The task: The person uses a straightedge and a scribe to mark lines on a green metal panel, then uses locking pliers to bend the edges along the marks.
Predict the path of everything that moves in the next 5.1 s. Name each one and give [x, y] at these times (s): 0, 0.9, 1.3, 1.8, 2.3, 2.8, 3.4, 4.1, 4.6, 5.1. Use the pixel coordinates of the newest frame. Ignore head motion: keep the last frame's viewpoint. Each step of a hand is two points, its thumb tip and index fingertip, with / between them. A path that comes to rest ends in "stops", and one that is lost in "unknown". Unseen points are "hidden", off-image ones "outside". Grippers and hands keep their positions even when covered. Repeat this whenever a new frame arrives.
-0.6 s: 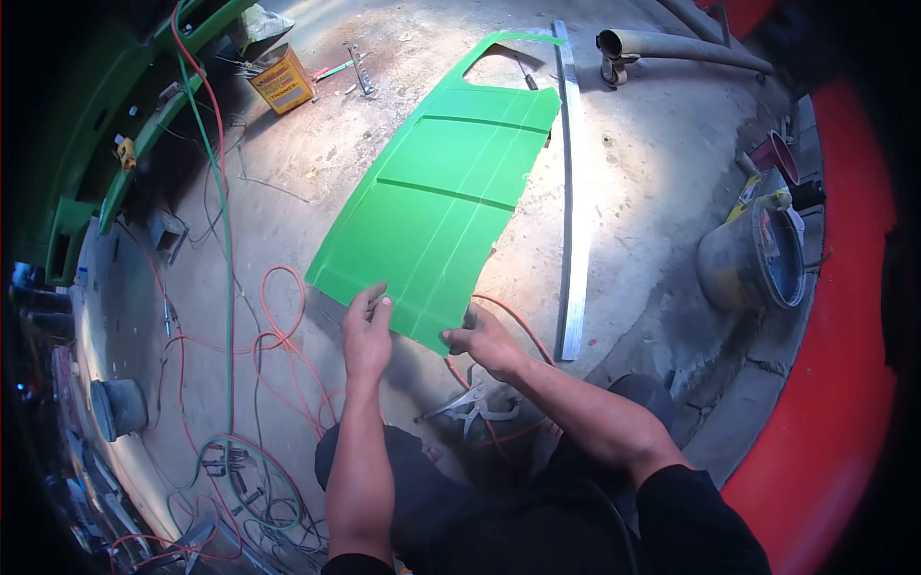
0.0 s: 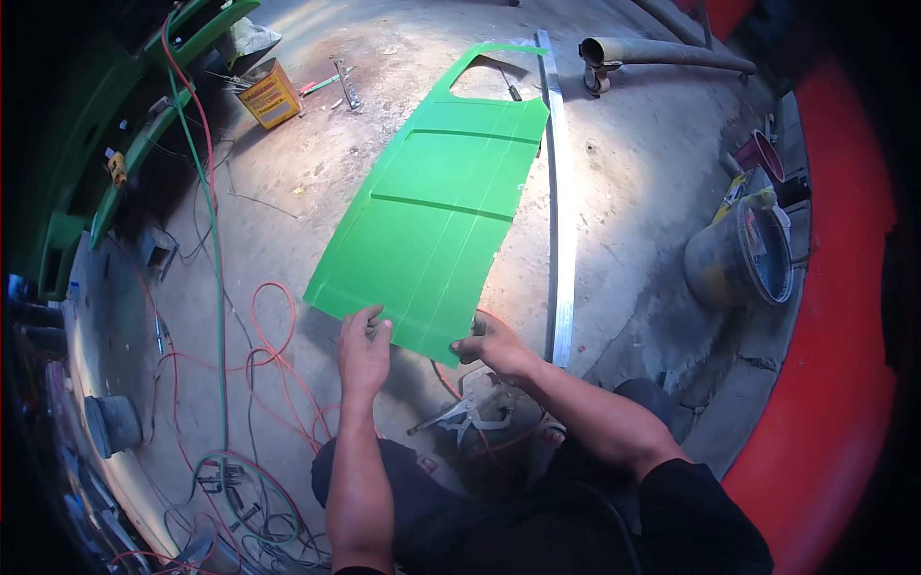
green metal panel: [435, 213] [452, 204] [457, 196] [457, 195] [398, 174] [377, 185] [455, 181] [500, 185] [511, 189] [497, 189]
left hand: [384, 323]/[378, 309] [403, 334]/[396, 315] [406, 339]/[404, 315] [417, 339]/[400, 302] [359, 306]/[360, 318] [355, 309]/[355, 332] [463, 338]/[449, 294] [461, 358]/[444, 316] unknown
right hand: [454, 343]/[450, 331] [516, 323]/[506, 287] [510, 322]/[501, 278] [477, 321]/[474, 281] [394, 372]/[396, 283] [419, 355]/[426, 293] [464, 325]/[475, 298] [533, 307]/[526, 305] [549, 306]/[542, 305] [539, 307]/[533, 304]

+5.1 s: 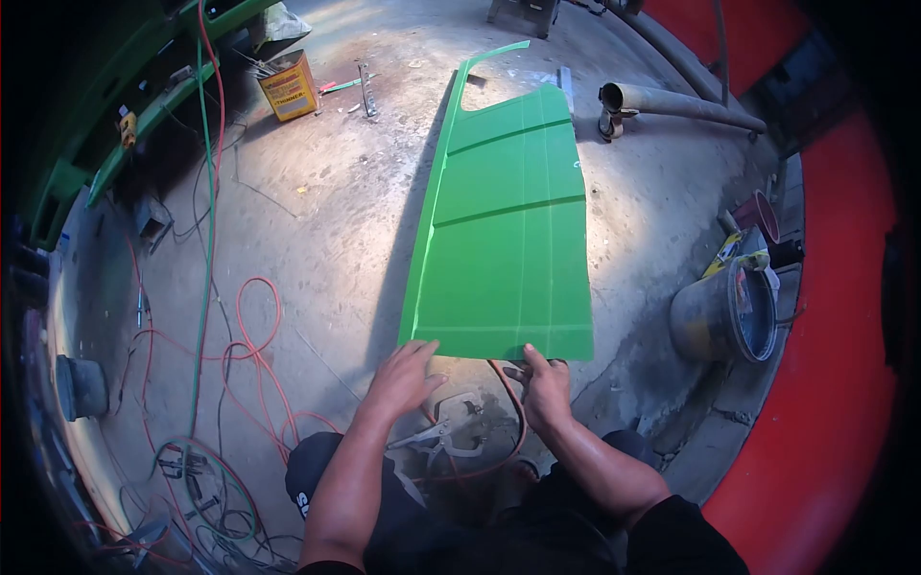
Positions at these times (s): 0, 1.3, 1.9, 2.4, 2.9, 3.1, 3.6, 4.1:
green metal panel: [504, 224] [497, 226] [495, 226] [496, 226] [499, 224] [498, 225] [491, 226] [482, 238]
left hand: [442, 378]/[431, 341] [439, 384]/[429, 347] [440, 386]/[429, 349] [441, 386]/[429, 349] [441, 385]/[430, 347] [440, 386]/[429, 347] [442, 383]/[432, 348] [419, 334]/[404, 305]
right hand: [529, 345]/[522, 341] [523, 347]/[518, 342] [520, 347]/[514, 340] [519, 346]/[513, 341] [519, 346]/[511, 348] [518, 345]/[512, 347] [540, 340]/[527, 338] [509, 354]/[494, 350]

